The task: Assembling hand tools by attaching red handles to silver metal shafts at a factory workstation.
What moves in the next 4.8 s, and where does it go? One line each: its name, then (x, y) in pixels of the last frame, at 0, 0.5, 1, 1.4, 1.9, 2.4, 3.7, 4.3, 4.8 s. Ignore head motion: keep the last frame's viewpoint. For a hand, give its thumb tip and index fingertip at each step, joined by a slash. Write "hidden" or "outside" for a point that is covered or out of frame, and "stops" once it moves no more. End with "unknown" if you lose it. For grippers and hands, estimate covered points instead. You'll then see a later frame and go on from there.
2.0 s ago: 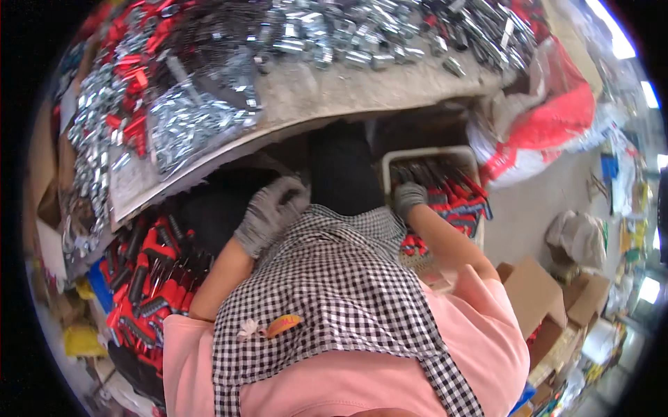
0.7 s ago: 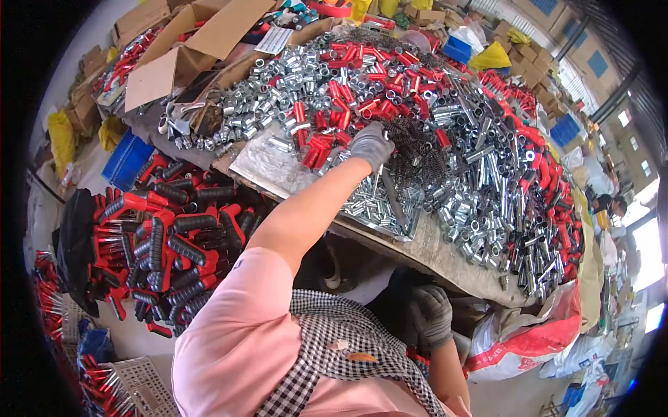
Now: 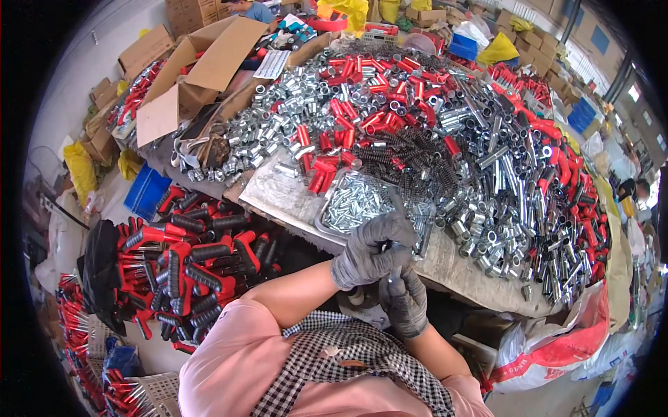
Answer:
steel inner shaft: (395, 276) (466, 216) (463, 200) (457, 206) (455, 200) (453, 197) (400, 296) (408, 301) (414, 297)
short silver sleeve: hidden hidden hidden hidden hidden hidden (377, 282) (403, 286) (407, 277)
left hand: (407, 255)/(412, 239) (403, 107)/(398, 101) (389, 67)/(382, 64) (398, 73)/(391, 66) (377, 98)/(373, 94) (371, 115)/(373, 111) (370, 291)/(386, 276) (406, 296)/(405, 283) (416, 280)/(402, 269)
right hand: (397, 280)/(387, 262) (458, 227)/(460, 217) (449, 208)/(463, 187) (450, 214)/(455, 203) (451, 211)/(455, 204) (455, 209)/(452, 202) (400, 308)/(402, 292) (404, 313)/(402, 292) (414, 311)/(421, 288)

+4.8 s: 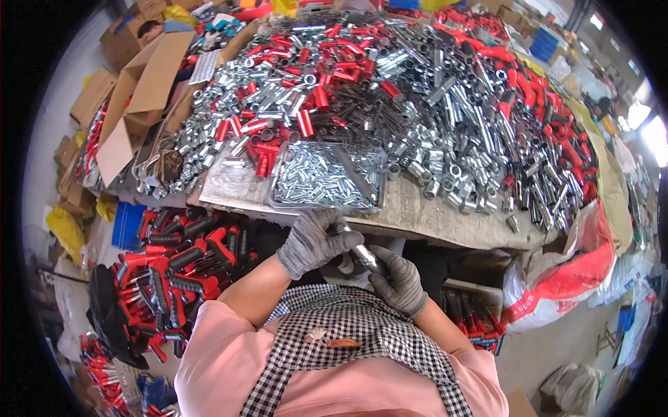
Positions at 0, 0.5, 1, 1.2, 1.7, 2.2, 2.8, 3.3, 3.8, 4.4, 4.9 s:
steel inner shaft: (369, 261) (392, 256) (436, 237) (446, 238) (419, 227) (406, 190) (418, 248) (392, 267) (450, 269) (390, 246) (423, 193)
short silver sleeve: (353, 242) (375, 238) (420, 215) (431, 213) (403, 206) (385, 174) (389, 239) (376, 264) (442, 251) (372, 232) (407, 178)
small coil spring: hidden hidden hidden hidden hidden hidden (357, 233) (360, 262) hidden hidden hidden
left hand: (359, 242)/(344, 234) (370, 226)/(362, 212) (447, 108)/(446, 103) (446, 101)/(443, 98) (341, 136)/(335, 124) (316, 183)/(315, 173) (341, 240)/(343, 224) (372, 275)/(383, 259) (417, 213)/(419, 197) (333, 176)/(322, 148) (442, 90)/(433, 75)
right hand: (374, 276)/(375, 249) (392, 268)/(384, 243) (436, 246)/(434, 235) (443, 242)/(441, 232) (418, 235)/(423, 225) (405, 195)/(410, 184) (416, 259)/(418, 242) (381, 279)/(390, 236) (442, 279)/(448, 265) (386, 259)/(390, 243) (418, 199)/(420, 189)

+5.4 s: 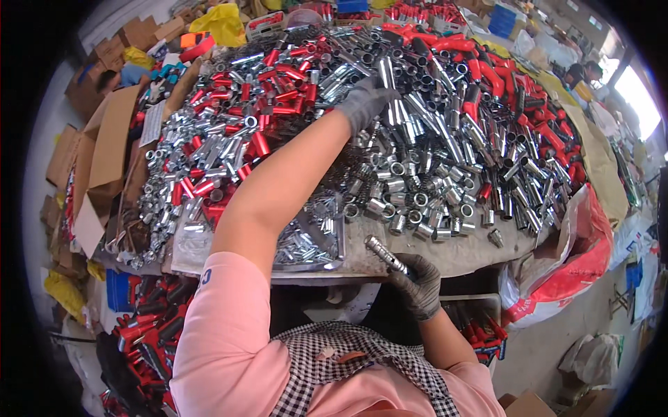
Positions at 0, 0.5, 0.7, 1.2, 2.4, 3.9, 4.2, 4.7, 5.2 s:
steel inner shaft: (398, 266) (351, 320) (340, 334) (335, 347) (339, 327) hidden hidden hidden hidden
short silver sleeve: (378, 248) (329, 304) (320, 323) (316, 341) hidden hidden hidden hidden hidden
long chrome barrel: (389, 85) (274, 285) (271, 311) (268, 336) (313, 322) (293, 369) (288, 359) (283, 331) (278, 347)
left hand: (394, 97)/(386, 92) (268, 278)/(265, 247) (261, 309)/(248, 278) (256, 336)/(259, 319) (261, 263)/(261, 252) (294, 373)/(290, 353) (291, 365)/(288, 347) (223, 267)/(204, 248) (210, 250)/(197, 240)
right hand: (390, 277)/(392, 261) (352, 332)/(358, 312) (338, 347)/(343, 328) (327, 358)/(333, 342) (325, 339)/(332, 320) (318, 369)/(308, 355) (314, 356)/(305, 346) (308, 355)/(304, 329) (305, 371)/(300, 342)

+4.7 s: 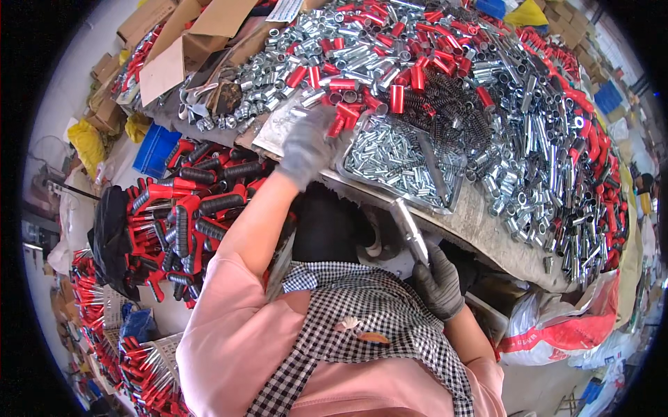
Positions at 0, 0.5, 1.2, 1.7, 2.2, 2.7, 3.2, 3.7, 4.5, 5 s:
long chrome barrel: (410, 230) (411, 241) (421, 254) (375, 278) hidden hidden hidden (385, 190) (348, 273) (353, 228)
red metal sleeve: hidden (326, 117) (415, 222) (388, 234) (398, 222) (431, 208) (432, 178) (425, 196) (398, 285) (403, 260)
black coil spring: hidden hidden hidden hidden hidden (465, 209) (450, 171) (451, 196) hidden hidden
red and black pistol-grip handle: hidden hidden hidden hidden hidden hidden (573, 137) (578, 182) (457, 277) (436, 285)
left hand: (348, 148)/(336, 120) (328, 130)/(315, 114) (407, 217)/(421, 193) (393, 232)/(404, 228) (409, 248)/(400, 246) (428, 226)/(430, 201) (444, 196)/(437, 178) (427, 205)/(421, 193) (372, 302)/(378, 292) (378, 257)/(384, 245)
right hand: (417, 267)/(418, 240) (422, 279)/(419, 249) (428, 276)/(414, 251) (416, 247)/(415, 236) (468, 160)/(467, 151) (456, 223)/(464, 180) (576, 137)/(574, 127) (584, 171)/(580, 157) (442, 303)/(424, 298) (427, 289)/(426, 263)

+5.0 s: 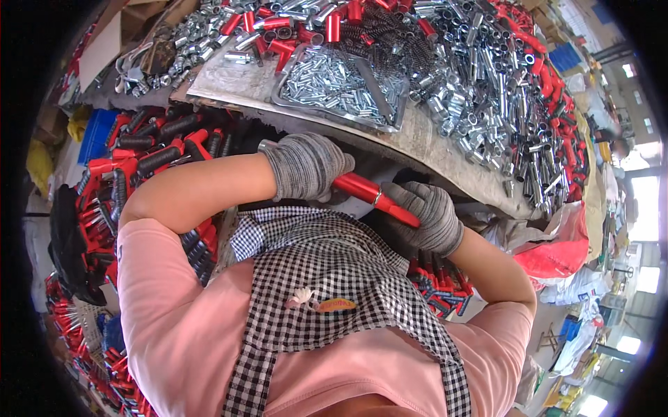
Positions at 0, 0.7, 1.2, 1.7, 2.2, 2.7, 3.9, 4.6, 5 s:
long chrome barrel: (292, 158) (294, 141) (283, 192) (300, 98) (336, 141) (319, 177) (287, 196) (289, 130) (285, 101)
red metal sleeve: (357, 188) (357, 177) (350, 197) (357, 156) (384, 160) (364, 188) (353, 198) (343, 161) (325, 156)
red and black pistol-grip handle: (402, 214) (401, 203) (420, 191) (383, 224) (434, 190) (433, 189) (413, 182) (381, 190) (346, 218)
left hand: (326, 190)/(332, 175) (321, 180)/(334, 154) (321, 228)/(315, 210) (337, 128)/(343, 115) (342, 156)/(346, 142) (338, 208)/(331, 190) (324, 215)/(324, 199) (325, 145)/(320, 138) (305, 118)/(314, 102)
right hand: (392, 220)/(387, 186) (386, 217)/(385, 175) (401, 218)/(378, 202) (398, 185)/(364, 178) (421, 197)/(415, 162) (413, 212)/(400, 188) (391, 214)/(381, 186) (369, 204)/(360, 179) (346, 219)/(331, 194)

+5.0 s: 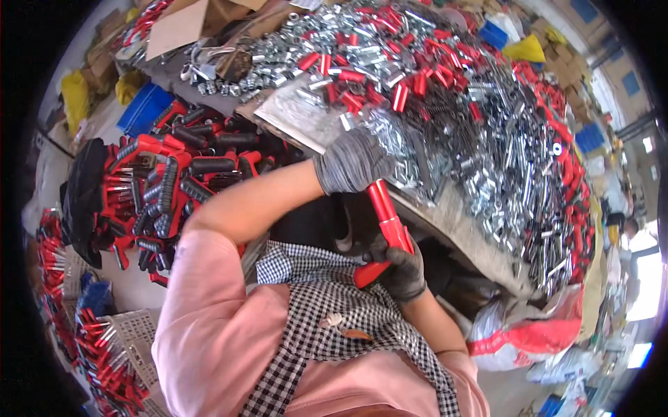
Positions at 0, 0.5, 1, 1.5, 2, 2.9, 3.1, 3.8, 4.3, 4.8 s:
long chrome barrel: (358, 148) (305, 173) (315, 154) (318, 143) (322, 142) (322, 153) (318, 155) (311, 154) stops
red metal sleeve: (381, 201) (283, 211) hidden hidden hidden hidden hidden hidden hidden hidden
red and black pistol-grip handle: (386, 253) (278, 231) (284, 191) (300, 175) (305, 176) (291, 192) (286, 195) (282, 197) (279, 195) (280, 185)
left hand: (371, 167)/(380, 156) (314, 174)/(323, 175) (324, 156)/(332, 164) (326, 145)/(334, 153) (335, 145)/(340, 153) (330, 156)/(335, 161) (326, 161)/(332, 161) (321, 159)/(325, 164) (316, 159)/(320, 162) (316, 154)/(319, 160)
right hand: (388, 253)/(377, 232) (332, 202)/(327, 186) (307, 75)/(304, 72) (324, 68)/(319, 64) (404, 60)/(403, 56) (384, 85)/(377, 84) (390, 85)/(387, 83) (383, 81)/(380, 77) (410, 98)/(410, 86) (436, 106)/(437, 96)

